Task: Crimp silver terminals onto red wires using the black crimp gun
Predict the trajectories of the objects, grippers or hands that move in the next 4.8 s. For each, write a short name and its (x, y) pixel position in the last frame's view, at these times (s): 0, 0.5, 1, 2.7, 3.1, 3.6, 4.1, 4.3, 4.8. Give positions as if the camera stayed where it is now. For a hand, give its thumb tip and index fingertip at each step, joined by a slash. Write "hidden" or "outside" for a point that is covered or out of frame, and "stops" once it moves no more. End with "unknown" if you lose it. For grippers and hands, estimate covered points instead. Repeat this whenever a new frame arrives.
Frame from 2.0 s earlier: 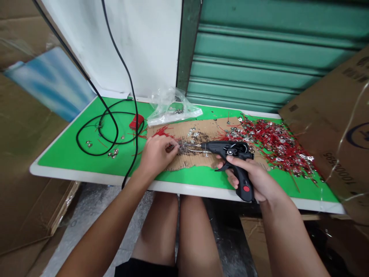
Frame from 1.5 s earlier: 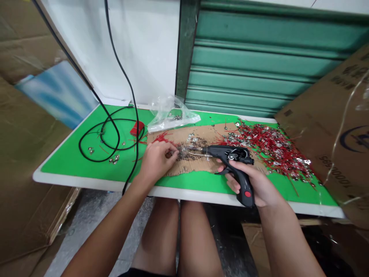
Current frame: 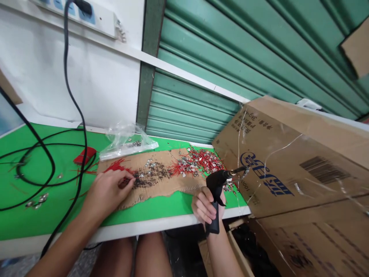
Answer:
black crimp gun: (216, 187) (198, 178) (200, 177) (204, 176) (203, 176) (202, 175) (199, 174) stops
left hand: (133, 180)/(133, 182) (131, 178)/(131, 180) (132, 178)/(131, 180) outside outside/(100, 242) unknown
right hand: (218, 187)/(211, 202) (201, 175)/(189, 176) (204, 176)/(193, 175) (207, 176)/(200, 173) (207, 176)/(200, 173) (206, 173)/(199, 173) (202, 171)/(196, 172) (202, 171)/(196, 172) (206, 169)/(196, 172)

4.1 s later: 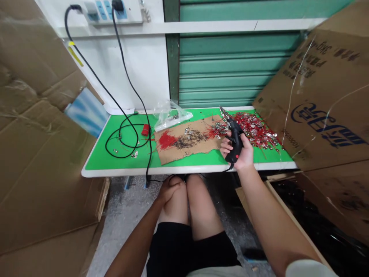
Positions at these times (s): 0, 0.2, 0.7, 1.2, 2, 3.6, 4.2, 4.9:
right hand: (239, 132)/(233, 133) (239, 132)/(232, 133) (243, 130)/(232, 134) (246, 130)/(233, 134) (243, 131)/(232, 134) (240, 136)/(236, 134) stops

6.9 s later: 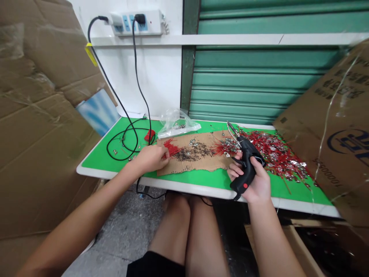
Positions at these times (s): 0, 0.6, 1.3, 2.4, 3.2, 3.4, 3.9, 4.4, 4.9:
black crimp gun: (247, 157) (248, 157) (246, 156) (229, 162) stops
left hand: (166, 158)/(164, 159) (175, 153)/(178, 154) (177, 155)/(180, 156) (180, 157)/(180, 158) stops
right hand: (250, 157)/(242, 153) (249, 156)/(245, 153) (250, 156)/(242, 154) (220, 162)/(215, 166) (219, 162)/(214, 164) (219, 162)/(214, 163) (218, 163)/(214, 164) (217, 162)/(214, 168) (218, 162)/(216, 170)

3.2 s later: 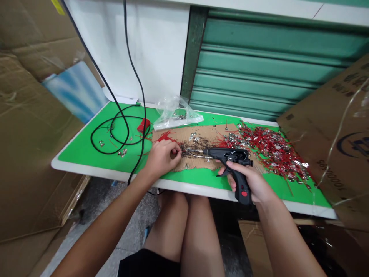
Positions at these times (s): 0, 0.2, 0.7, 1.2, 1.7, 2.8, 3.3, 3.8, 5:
black crimp gun: (235, 160) (235, 161) (235, 160) (235, 160) (235, 160) (236, 160) (235, 160) (249, 158) (266, 162)
right hand: (224, 162)/(216, 162) (224, 162)/(216, 161) (223, 162)/(216, 162) (222, 162)/(217, 167) (223, 162)/(218, 169) (223, 162)/(217, 168) (224, 162)/(216, 163) (250, 158)/(236, 155) (272, 161)/(262, 152)

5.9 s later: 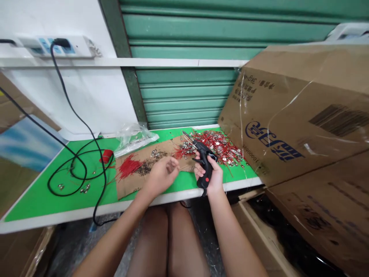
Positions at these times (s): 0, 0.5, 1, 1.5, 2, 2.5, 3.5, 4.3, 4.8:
black crimp gun: (205, 158) (197, 158) (195, 156) (197, 158) (198, 158) (196, 156) (195, 158) (188, 160) (181, 161)
right hand: (205, 155)/(201, 152) (198, 156)/(194, 154) (198, 155)/(192, 153) (198, 156)/(191, 155) (198, 156)/(191, 155) (197, 156)/(191, 155) (196, 155)/(189, 155) (186, 160)/(181, 160) (173, 165)/(173, 166)

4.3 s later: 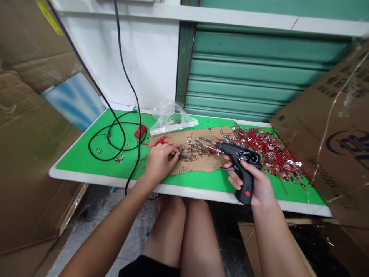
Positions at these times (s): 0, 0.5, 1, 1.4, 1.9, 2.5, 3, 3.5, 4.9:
black crimp gun: (240, 161) (229, 160) (228, 159) (227, 159) (228, 159) (228, 160) (228, 160) (228, 160) (251, 161)
right hand: (238, 160)/(228, 158) (220, 162)/(215, 162) (219, 162)/(214, 162) (216, 164)/(214, 165) (217, 164)/(213, 164) (216, 164)/(213, 164) (216, 163)/(214, 165) (216, 163)/(212, 165) (248, 157)/(238, 155)

